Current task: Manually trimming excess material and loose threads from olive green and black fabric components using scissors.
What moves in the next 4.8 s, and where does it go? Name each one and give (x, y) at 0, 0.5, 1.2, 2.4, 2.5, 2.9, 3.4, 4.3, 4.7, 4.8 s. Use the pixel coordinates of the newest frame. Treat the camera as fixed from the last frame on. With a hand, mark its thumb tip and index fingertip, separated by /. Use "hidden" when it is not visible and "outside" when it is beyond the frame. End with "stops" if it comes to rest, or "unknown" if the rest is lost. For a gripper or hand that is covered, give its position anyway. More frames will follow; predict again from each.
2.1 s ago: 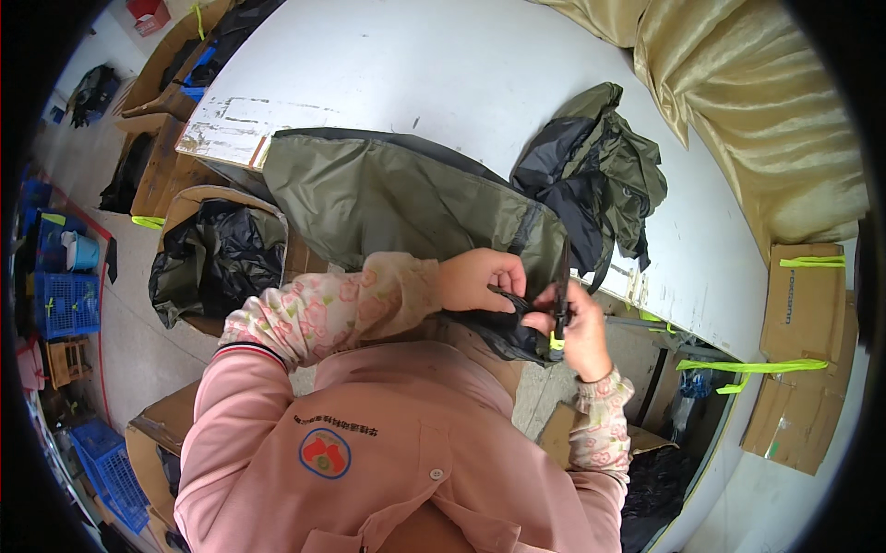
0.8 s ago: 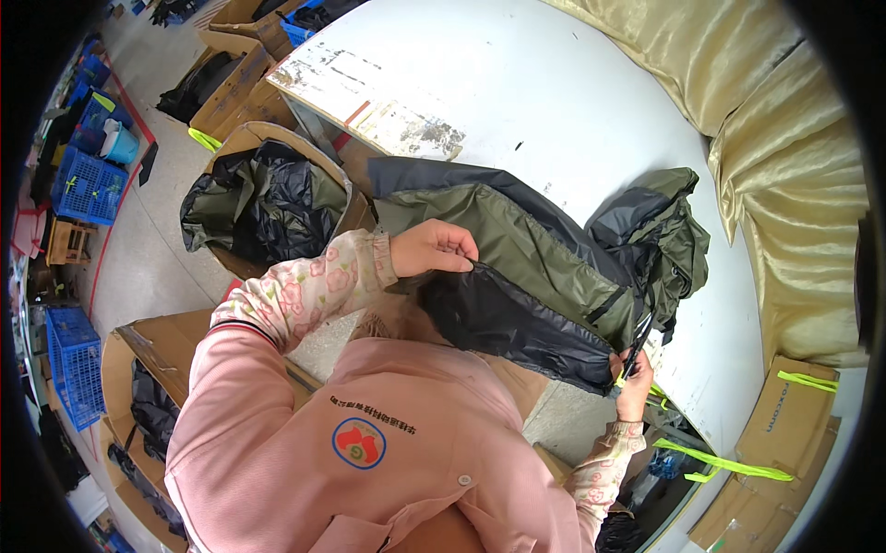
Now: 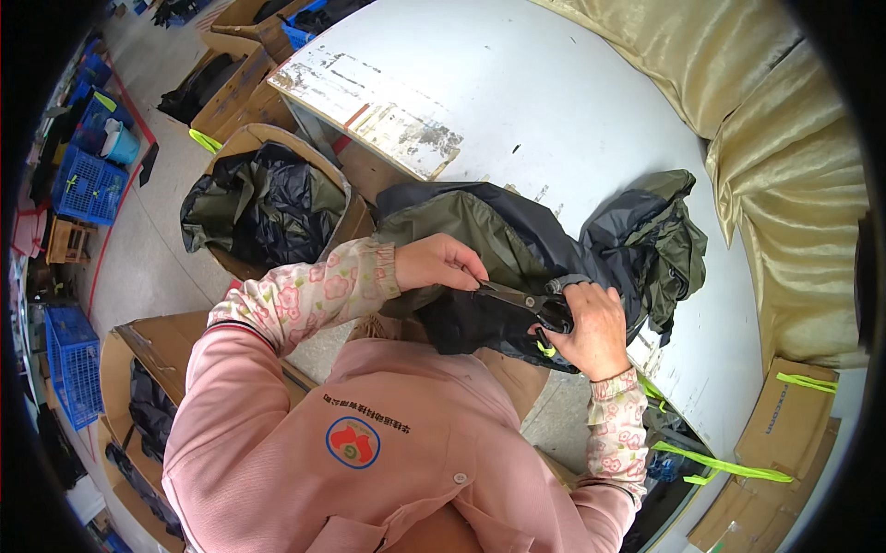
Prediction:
large black scissors with neon-wrapped handle: (537, 304) (550, 310) (641, 262) hidden (847, 290) (610, 292) (519, 289) (587, 323) (635, 357) (636, 361)
olive green and black fabric piece: (485, 263) (492, 265) (283, 204) hidden hidden hidden hidden hidden hidden hidden
olive green and black fabric piece: (631, 242) (631, 242) (642, 241) (736, 283) (704, 265) (495, 252) (495, 241) (518, 257) (554, 282) (555, 278)
left hand: (473, 290)/(484, 285) (472, 289)/(481, 288) (221, 160)/(221, 152) (545, 164)/(558, 149) (524, 168)/(535, 155) (412, 199)/(425, 213) (453, 236)/(465, 247) (498, 238)/(515, 233) (521, 234)/(537, 223) (522, 227)/(537, 215)
right hand: (549, 330)/(572, 306) (559, 329)/(584, 317) (626, 262)/(643, 269) (851, 319)/(858, 309) (822, 270)/(828, 269) (595, 304)/(606, 295) (514, 303)/(530, 295) (558, 318)/(578, 318) (583, 357)/(602, 354) (586, 362)/(604, 360)

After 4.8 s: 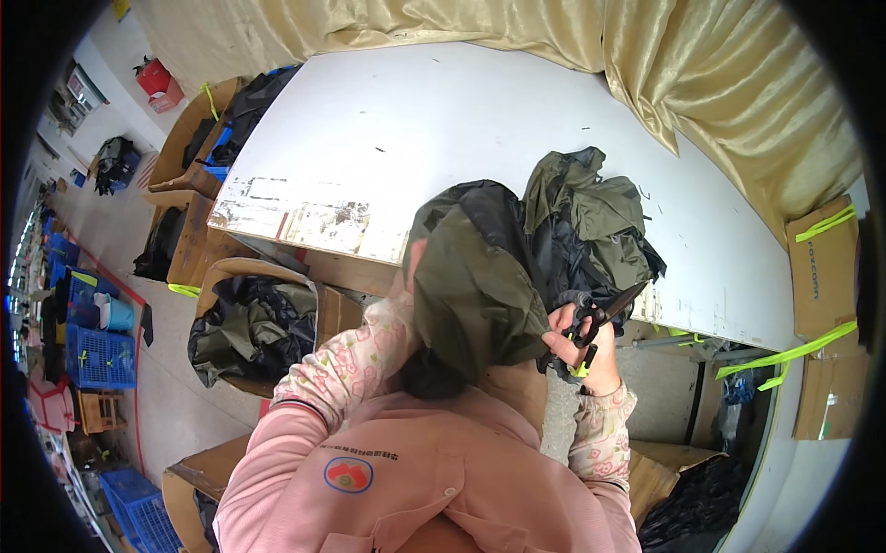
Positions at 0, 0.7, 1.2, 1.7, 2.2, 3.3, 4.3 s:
large black scissors with neon-wrapped handle: (598, 318) (671, 331) (659, 337) (652, 341) (640, 316) (486, 284) (502, 263)
olive green and black fabric piece: (473, 283) (535, 308) (535, 310) (531, 317) (494, 312) (456, 325) (461, 320)
left hand: (443, 253)/(452, 236) (485, 229)/(490, 223) (515, 250)/(518, 243) (495, 260)/(490, 244) (413, 219)/(402, 211) (409, 280)/(416, 270) (415, 275)/(409, 267)
right hand: (548, 343)/(564, 333) (663, 346)/(668, 342) (647, 348)/(655, 347) (643, 353)/(651, 349) (619, 329)/(631, 325) (498, 310)/(526, 281) (487, 289)/(500, 278)

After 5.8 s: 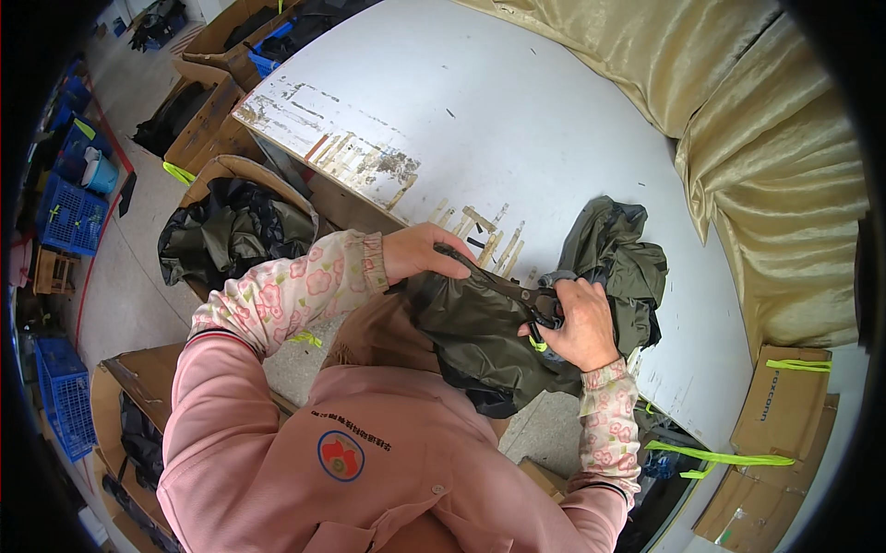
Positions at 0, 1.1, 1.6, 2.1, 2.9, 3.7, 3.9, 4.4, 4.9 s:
large black scissors with neon-wrapped handle: (526, 297) (530, 297) (566, 299) (601, 331) (555, 352) (533, 332) (538, 330) (586, 351) (601, 360)
olive green and black fabric piece: (478, 336) (484, 335) (485, 328) (498, 253) (480, 233) (460, 236) (460, 238) (462, 260) (472, 260)
left hand: (466, 276)/(475, 270) (470, 283)/(477, 273) (473, 263)/(482, 254) (529, 151)/(545, 133) (470, 307)/(474, 302) (480, 324)/(487, 319) (476, 335)/(486, 327) (384, 285)/(392, 258) (403, 255)/(410, 234)
right hand: (528, 330)/(563, 307) (532, 326)/(565, 313) (558, 325)/(578, 317) (587, 348)/(591, 335) (527, 360)/(540, 357) (500, 345)/(520, 337) (503, 349)/(522, 340) (565, 354)/(578, 351) (584, 356)/(597, 358)

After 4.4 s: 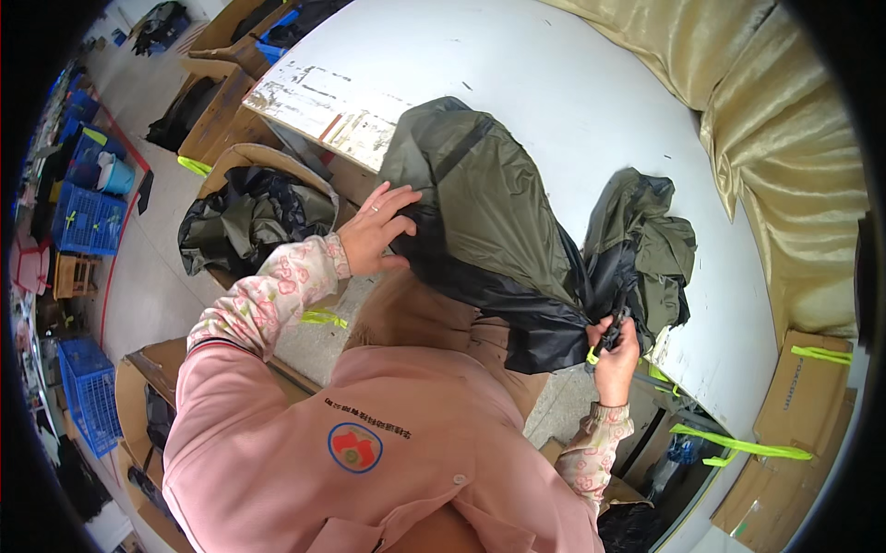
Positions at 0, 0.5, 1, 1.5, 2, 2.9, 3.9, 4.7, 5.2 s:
large black scissors with neon-wrapped handle: (613, 329) (629, 339) (628, 342) (625, 346) (623, 345) (550, 275) (550, 270) (554, 277) (558, 277)
olive green and black fabric piece: (485, 235) (495, 234) (503, 235) (501, 238) (503, 238) (486, 237) stops
left hand: (405, 262)/(412, 234) (424, 231)/(429, 210) (461, 239)/(466, 221) (429, 239)/(427, 239) (445, 256)/(462, 247) (487, 275)/(499, 259) (494, 282)/(503, 270) stops
right hand: (592, 332)/(605, 329) (612, 335)/(624, 337) (614, 335)/(626, 339) (613, 340)/(624, 343) (611, 340)/(622, 341) (557, 311)/(586, 268) (576, 300)/(593, 264) (569, 310)/(593, 281) (570, 305)/(592, 285)

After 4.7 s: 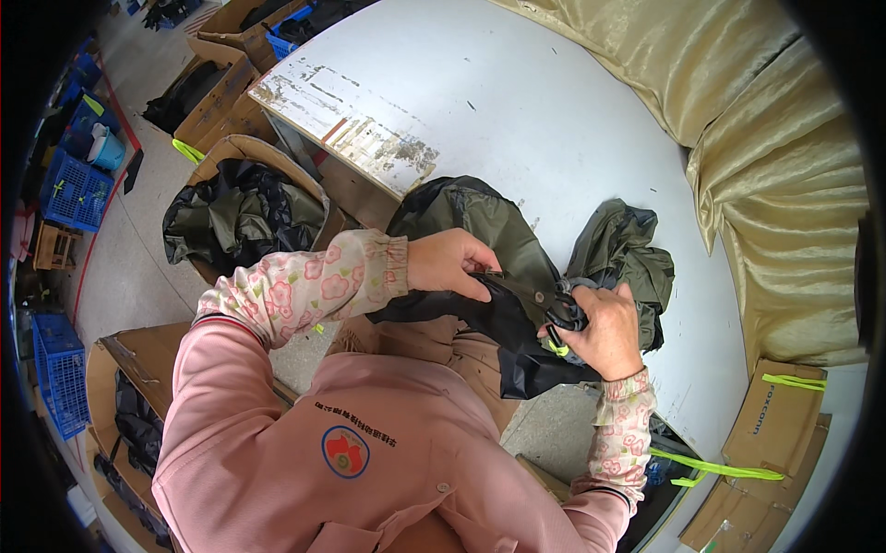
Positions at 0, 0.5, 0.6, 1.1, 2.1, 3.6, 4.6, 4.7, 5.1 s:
large black scissors with neon-wrapped handle: (543, 299) (547, 299) (562, 298) (668, 336) (543, 299) (794, 326) (735, 144) (682, 189) (607, 312)
olive green and black fabric piece: (485, 260) (487, 261) (482, 259) (292, 213) hidden hidden hidden hidden hidden
olive green and black fabric piece: (647, 276) (647, 276) (647, 276) (647, 276) (615, 328) (679, 321) (685, 369) (578, 325) (549, 303)
olive green and black fabric piece: (599, 243) (599, 243) (599, 243) (599, 243) (531, 228) (494, 44) (470, 102) stops
left hand: (488, 301)/(497, 289) (485, 303)/(499, 288) (481, 303)/(498, 287) (126, 128)/(131, 111) (510, 224)/(513, 207) (617, 124)/(646, 76) (516, 325)/(499, 315) (440, 316)/(424, 307) (429, 236)/(435, 219)
right hand: (555, 331)/(579, 305) (556, 326)/(578, 309) (560, 323)/(582, 309) (643, 341)/(659, 346) (536, 318)/(551, 304) (757, 316)/(760, 305) (701, 185)/(715, 167) (653, 220)/(666, 209) (593, 328)/(603, 317)

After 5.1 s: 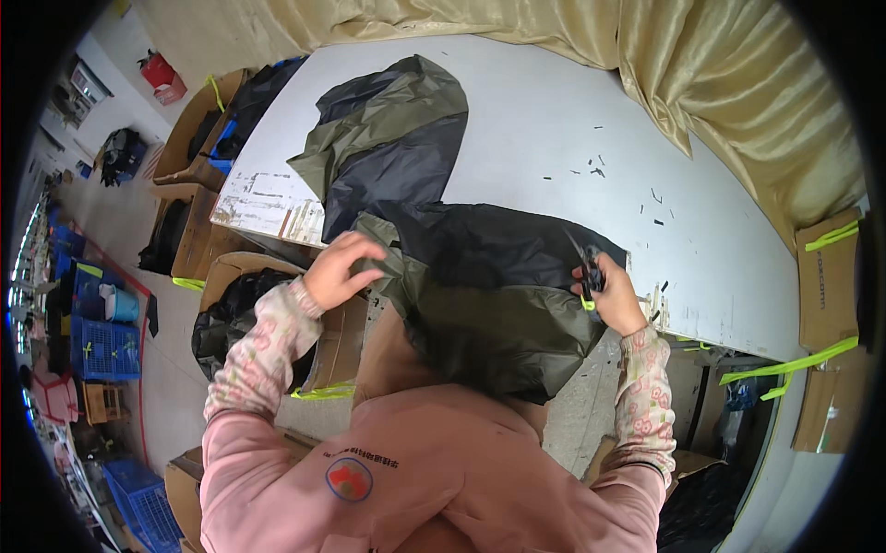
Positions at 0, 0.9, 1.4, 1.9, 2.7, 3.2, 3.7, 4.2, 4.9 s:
large black scissors with neon-wrapped handle: (588, 268) (616, 281) (623, 281) (618, 275) (539, 271) (525, 282) (524, 286) stops
olive green and black fabric piece: (485, 290) (495, 302) (500, 304) (500, 308) (466, 324) (461, 330) stops
left hand: (380, 278)/(378, 262) (390, 249)/(395, 246) (406, 238)/(408, 239) (415, 248)/(418, 252) (446, 289)/(442, 281) (457, 299)/(459, 286) (456, 303)/(456, 292) (458, 305)/(465, 291) (459, 308)/(469, 295)
right hand: (582, 290)/(586, 275) (592, 297)/(603, 284) (606, 298)/(614, 290) (611, 294)/(615, 285) (551, 311)/(571, 269) (540, 325)/(562, 280) (542, 324)/(569, 287) (538, 329)/(559, 284) (536, 327)/(558, 285)

